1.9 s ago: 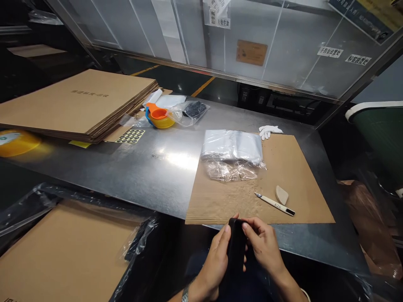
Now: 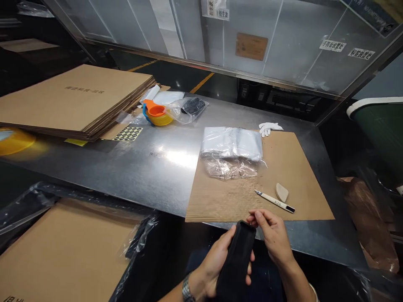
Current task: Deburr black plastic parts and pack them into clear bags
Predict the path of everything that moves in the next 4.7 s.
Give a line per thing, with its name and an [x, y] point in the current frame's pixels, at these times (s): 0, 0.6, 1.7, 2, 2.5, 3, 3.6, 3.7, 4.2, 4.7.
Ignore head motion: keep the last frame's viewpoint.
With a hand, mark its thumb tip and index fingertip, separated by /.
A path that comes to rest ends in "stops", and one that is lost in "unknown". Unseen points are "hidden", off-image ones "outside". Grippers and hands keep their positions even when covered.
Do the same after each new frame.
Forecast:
black plastic housing: [237, 258] [230, 243] [235, 227] [239, 229] [229, 219] [231, 241] [233, 245] [233, 245] [234, 246] [234, 248]
utility knife: [275, 201] [275, 201] [268, 198] [256, 224] [249, 240] [247, 236] [245, 238] [246, 238] [250, 230] [247, 239]
left hand: [236, 224]/[254, 253] [227, 215]/[244, 232] [243, 242]/[232, 204] [243, 245]/[240, 203] [229, 215]/[220, 197] [237, 244]/[231, 221] [239, 247]/[231, 222] [238, 248]/[232, 222] [238, 249]/[232, 223] [241, 255]/[237, 228]
right hand: [255, 213]/[248, 215] [260, 218]/[259, 227] [268, 202]/[265, 201] [244, 235]/[242, 216] [253, 222]/[237, 224] [249, 242]/[245, 245] [248, 244]/[245, 248] [248, 244]/[245, 249] [252, 234]/[251, 246] [247, 242]/[247, 252]

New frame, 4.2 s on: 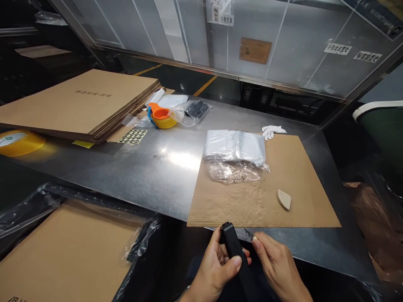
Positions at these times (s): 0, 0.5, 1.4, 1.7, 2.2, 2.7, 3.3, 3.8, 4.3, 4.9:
black plastic housing: [237, 255] [238, 259] [238, 262] [242, 266] [236, 264] [232, 234] [245, 239] [225, 228] [220, 238] [218, 239]
utility knife: [253, 239] [251, 250] [256, 238] [257, 237] [253, 206] [253, 212] stops
left hand: [241, 259]/[235, 230] [244, 266]/[240, 235] [242, 263]/[240, 237] [246, 277]/[246, 238] [241, 269]/[241, 240] [231, 226]/[225, 216] [232, 262]/[232, 244] [225, 261]/[222, 239] [227, 276]/[224, 250] [226, 277]/[218, 264]
right hand: [255, 242]/[254, 254] [251, 251]/[250, 261] [252, 240]/[249, 247] [242, 240]/[241, 238] [254, 209]/[251, 208] [251, 247]/[248, 217] [271, 226]/[262, 214] [254, 212]/[247, 204] [249, 215]/[243, 209] [248, 215]/[242, 209]

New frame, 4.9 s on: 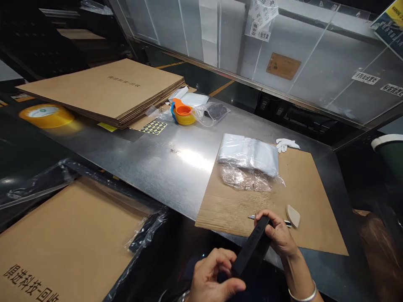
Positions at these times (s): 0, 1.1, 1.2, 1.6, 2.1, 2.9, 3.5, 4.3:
black plastic housing: [251, 249] [244, 216] [246, 214] [248, 216] [252, 218] stops
clear plastic bag: hidden hidden hidden hidden [261, 175] [244, 202] [246, 208] [250, 226]
left hand: [242, 288]/[232, 273] [234, 227]/[232, 227] [237, 225]/[233, 224] [236, 222]/[229, 219] [247, 201]/[245, 200] [239, 195]/[240, 194] [234, 199]/[238, 199] [226, 199]/[223, 196]
right hand: [266, 228]/[257, 220] [260, 191]/[255, 189] [263, 187]/[258, 182] [262, 173]/[264, 170] [261, 177]/[262, 174] [246, 217]/[238, 212] [261, 213]/[260, 198] [255, 222]/[255, 229]

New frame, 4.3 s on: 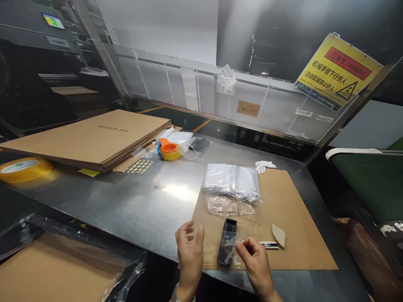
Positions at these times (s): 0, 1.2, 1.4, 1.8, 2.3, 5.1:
black plastic housing: [227, 242] [228, 247] [219, 271] [220, 259] [212, 250] hidden
clear plastic bag: [232, 250] [203, 230] [205, 229] [205, 234] [208, 248] hidden
left hand: [208, 226]/[206, 224] [203, 235]/[207, 235] [206, 237]/[211, 237] [206, 247]/[211, 243] [206, 260]/[214, 257] unknown
right hand: [235, 243]/[238, 253] [237, 254]/[236, 261] [232, 266]/[231, 272] [231, 261]/[229, 268] [226, 251]/[223, 246] [338, 234]/[326, 222]

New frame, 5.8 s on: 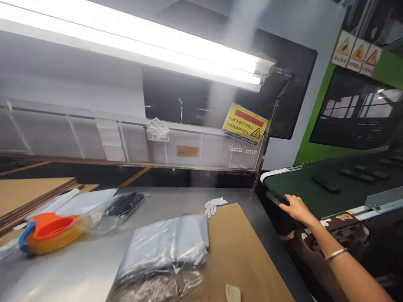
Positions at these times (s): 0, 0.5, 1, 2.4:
black plastic housing: [277, 200] outside outside outside
beige wedge-shaped scraper: [233, 294] [233, 294] outside outside
right hand: [280, 200]/[280, 197] outside outside outside

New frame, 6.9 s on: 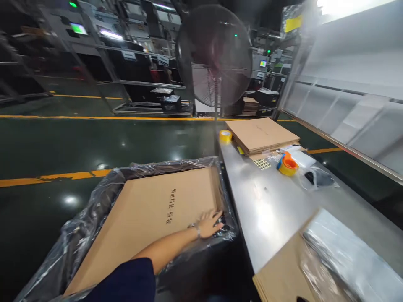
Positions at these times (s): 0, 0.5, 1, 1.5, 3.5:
black plastic housing: [302, 299] outside outside outside outside
left hand: [222, 223]/[220, 211] outside outside outside outside/[305, 291]

